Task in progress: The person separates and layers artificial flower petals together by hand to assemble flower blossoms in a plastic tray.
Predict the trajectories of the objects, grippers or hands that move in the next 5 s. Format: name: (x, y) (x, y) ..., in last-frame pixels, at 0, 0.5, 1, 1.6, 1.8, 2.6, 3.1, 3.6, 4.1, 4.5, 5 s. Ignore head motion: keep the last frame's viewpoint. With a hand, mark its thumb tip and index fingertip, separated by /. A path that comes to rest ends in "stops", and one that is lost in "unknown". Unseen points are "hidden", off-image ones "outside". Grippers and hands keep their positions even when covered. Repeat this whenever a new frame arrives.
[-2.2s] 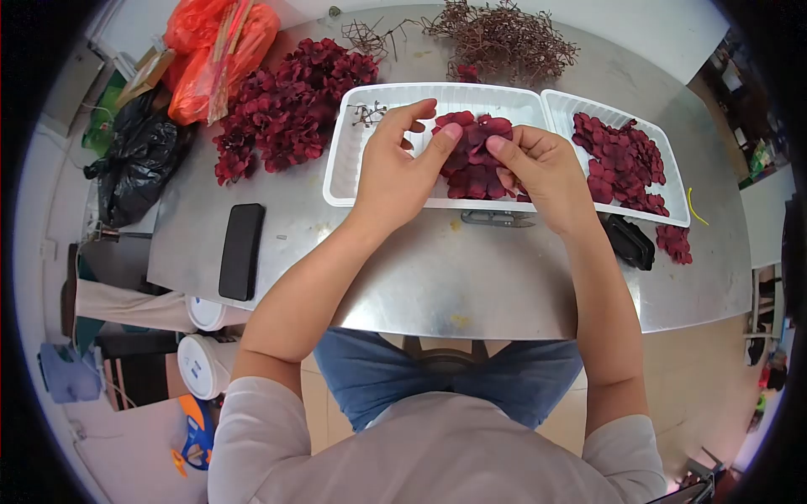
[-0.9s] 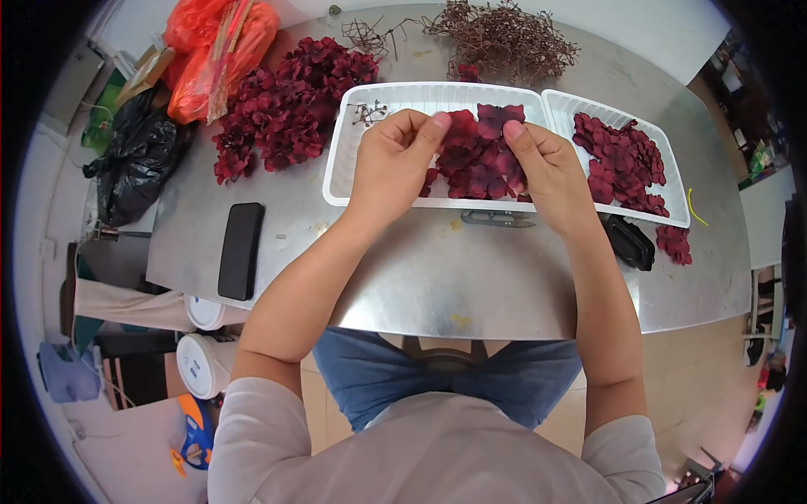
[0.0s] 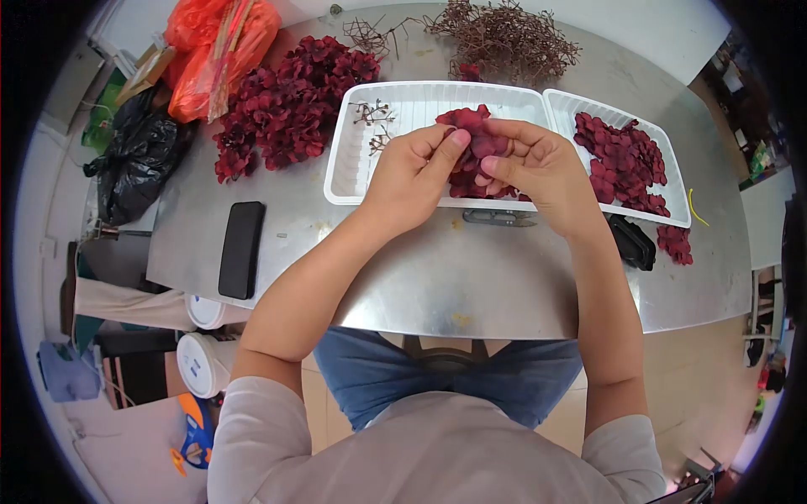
stack of dark red fabric petals: (477, 141) (487, 142) (472, 140) (476, 142) (476, 137) (474, 137) (459, 129) hidden hidden hidden hidden
stack of dark red fabric petals: hidden hidden hidden hidden hidden hidden hidden hidden (603, 122) (498, 149) (483, 146)
left hand: (461, 139)/(473, 146) (461, 133)/(465, 142) (458, 131)/(465, 144) (462, 137)/(473, 148) (442, 120)/(452, 125) (456, 129)/(463, 134) (457, 145)/(450, 147) (465, 149)/(453, 118) (460, 148)/(455, 129) (480, 155)/(481, 158) (473, 148)/(477, 162)
right hand: (492, 150)/(482, 127) (488, 162)/(488, 140) (498, 149)/(498, 136) (489, 149)/(483, 147) (500, 138)/(493, 137) (497, 140)/(493, 152) (533, 123)/(532, 117) (594, 145)/(596, 132) (610, 119)/(606, 105) (516, 132)/(500, 113) (498, 154)/(491, 121)

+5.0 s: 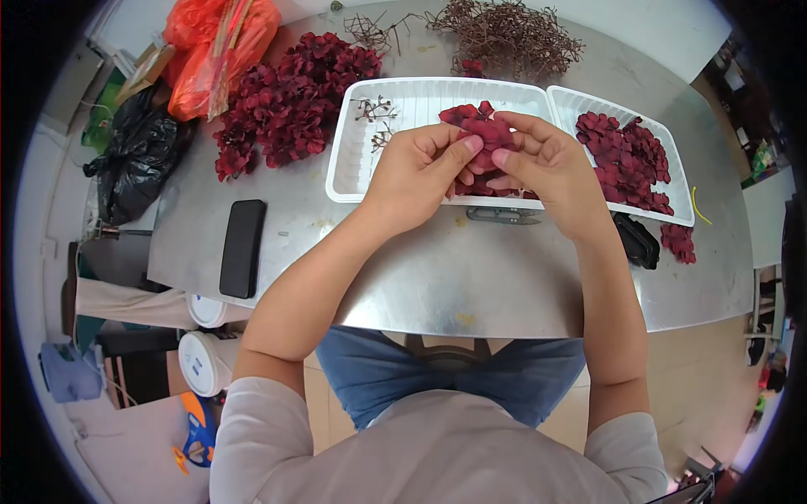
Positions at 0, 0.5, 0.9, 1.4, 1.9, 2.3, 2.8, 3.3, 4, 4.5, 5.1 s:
stack of dark red fabric petals: (487, 144) (490, 125) (483, 149) (497, 145) (485, 140) (491, 127) (473, 144) (481, 148) (487, 145) (482, 139) (509, 143)
left hand: (477, 145)/(481, 159) (456, 134)/(462, 144) (474, 144)/(477, 147) (451, 119)/(448, 114) (466, 139)/(473, 151) (458, 130)/(469, 134) (462, 135)/(468, 141) (473, 142)/(477, 158) (470, 141)/(477, 154) (461, 135)/(469, 146) (454, 130)/(462, 138)
right hand: (502, 152)/(495, 118) (516, 139)/(510, 126) (496, 155)/(492, 163) (511, 142)/(505, 150) (504, 138)/(495, 142) (518, 132)/(505, 134) (495, 153)/(486, 163) (492, 156)/(488, 157) (499, 149)/(493, 151) (501, 147)/(492, 140) (528, 128)/(521, 127)

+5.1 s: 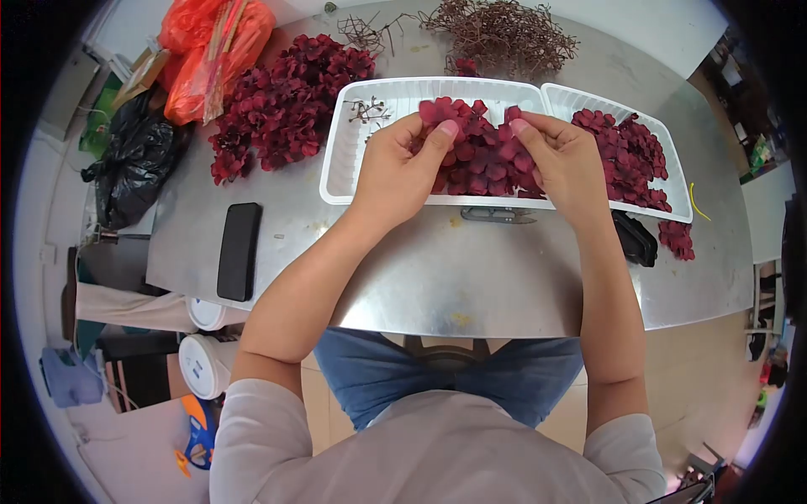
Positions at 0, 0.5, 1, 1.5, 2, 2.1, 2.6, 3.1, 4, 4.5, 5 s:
stack of dark red fabric petals: (502, 141) (495, 151) (472, 144) (481, 148) (478, 152) (481, 149) (483, 127) (474, 146) (475, 142) (480, 126) (482, 128)
left hand: (446, 129)/(454, 137) (451, 128)/(441, 121) (463, 142)/(466, 149) (452, 122)/(464, 132) (455, 136)/(462, 152) (459, 138)/(468, 157) (451, 129)/(454, 135) (475, 163)/(477, 162) (467, 145)/(471, 154) (456, 135)/(463, 142) (451, 127)/(461, 138)
right hand: (520, 126)/(514, 125) (506, 137)/(495, 121) (494, 146)/(485, 131) (496, 149)/(493, 151) (485, 154)/(479, 150) (488, 148)/(481, 142) (516, 131)/(511, 127) (495, 144)/(487, 130) (508, 134)/(498, 120) (509, 136)/(507, 137) (514, 127)/(511, 111)

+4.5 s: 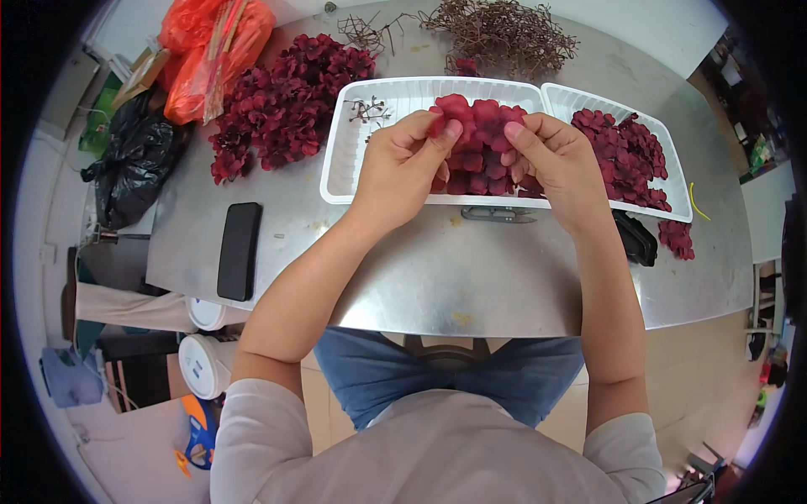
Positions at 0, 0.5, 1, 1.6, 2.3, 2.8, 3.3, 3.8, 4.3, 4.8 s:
stack of dark red fabric petals: (480, 125) (482, 127) (488, 116) (443, 121) hidden hidden hidden hidden hidden hidden
stack of dark red fabric petals: hidden hidden hidden hidden (600, 139) (505, 141) (475, 141) (475, 142) (469, 127) (469, 123)
left hand: (456, 134)/(463, 141) (451, 126)/(461, 137) (447, 119)/(465, 132) (445, 121)/(459, 125) (454, 149)/(449, 105) (480, 159)/(477, 135) (458, 144)/(465, 142) (448, 128)/(456, 130) (446, 123)/(452, 123) (440, 117)/(451, 124)
right hand: (509, 135)/(507, 136) (514, 126)/(511, 111) (523, 118)/(511, 129) (518, 124)/(521, 144) (604, 157)/(608, 145) (512, 153)/(515, 135) (474, 163)/(470, 131) (485, 152)/(478, 128) (495, 136)/(486, 117) (502, 134)/(492, 117)

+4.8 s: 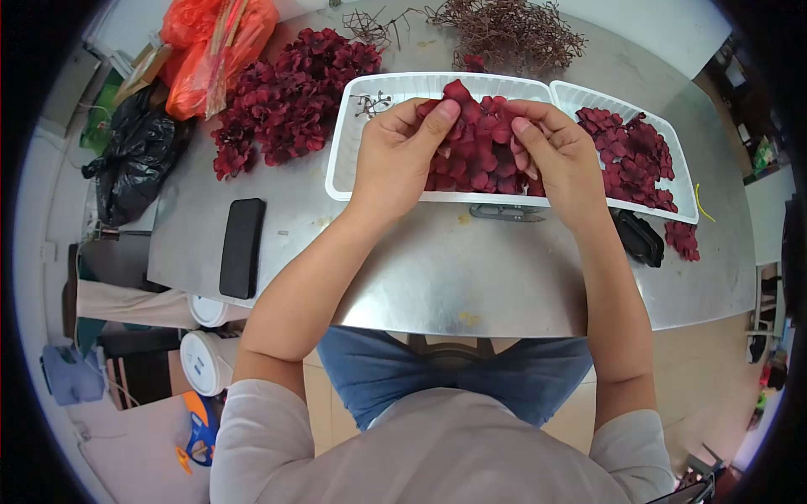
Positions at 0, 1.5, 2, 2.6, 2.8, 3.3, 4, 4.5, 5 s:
stack of dark red fabric petals: (479, 118) (489, 130) (492, 138) (487, 122) (504, 125) (492, 132) (490, 140) (476, 119) (461, 113)
left hand: (450, 112)/(461, 120) (456, 120)/(463, 133) (480, 159)/(484, 162) (460, 126)/(472, 139) (448, 127)/(445, 132) (466, 126)/(467, 120) (469, 139)/(473, 143) (442, 109)/(451, 127) (448, 110)/(448, 143)
right hand: (513, 131)/(503, 113) (511, 140)/(509, 132) (504, 148)/(494, 119) (514, 140)/(506, 126) (514, 136)/(509, 133) (506, 147)/(509, 147) (492, 150)/(486, 131) (509, 140)/(500, 122) (536, 117)/(535, 92)

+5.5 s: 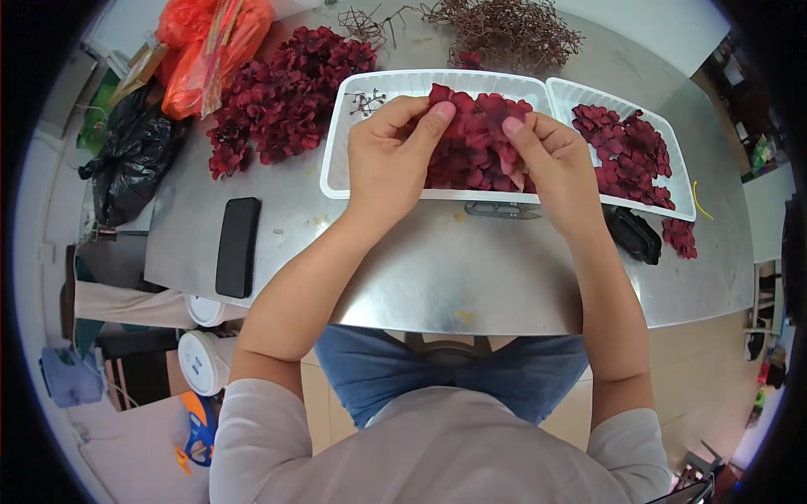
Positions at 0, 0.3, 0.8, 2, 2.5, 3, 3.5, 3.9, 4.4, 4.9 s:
stack of dark red fabric petals: (479, 121) (503, 117) (500, 109) (473, 129) (478, 122) (487, 123) (489, 122) (491, 134) (488, 130) (496, 120)
left hand: (442, 105)/(451, 117) (450, 116)/(456, 119) (457, 119)/(463, 125) (452, 108)/(461, 132) (450, 109)/(446, 154) (459, 114)/(455, 149) (463, 122)/(442, 125) (473, 136)/(471, 156) (472, 132)/(468, 148) (464, 138)/(453, 153)
right hand: (504, 137)/(492, 127) (538, 107)/(511, 102) (530, 110)/(502, 109) (497, 141)/(487, 129) (518, 123)/(511, 118) (516, 123)/(508, 101) (515, 129)/(509, 101) (495, 144)/(496, 101) (500, 143)/(490, 122) (517, 127)/(513, 136)

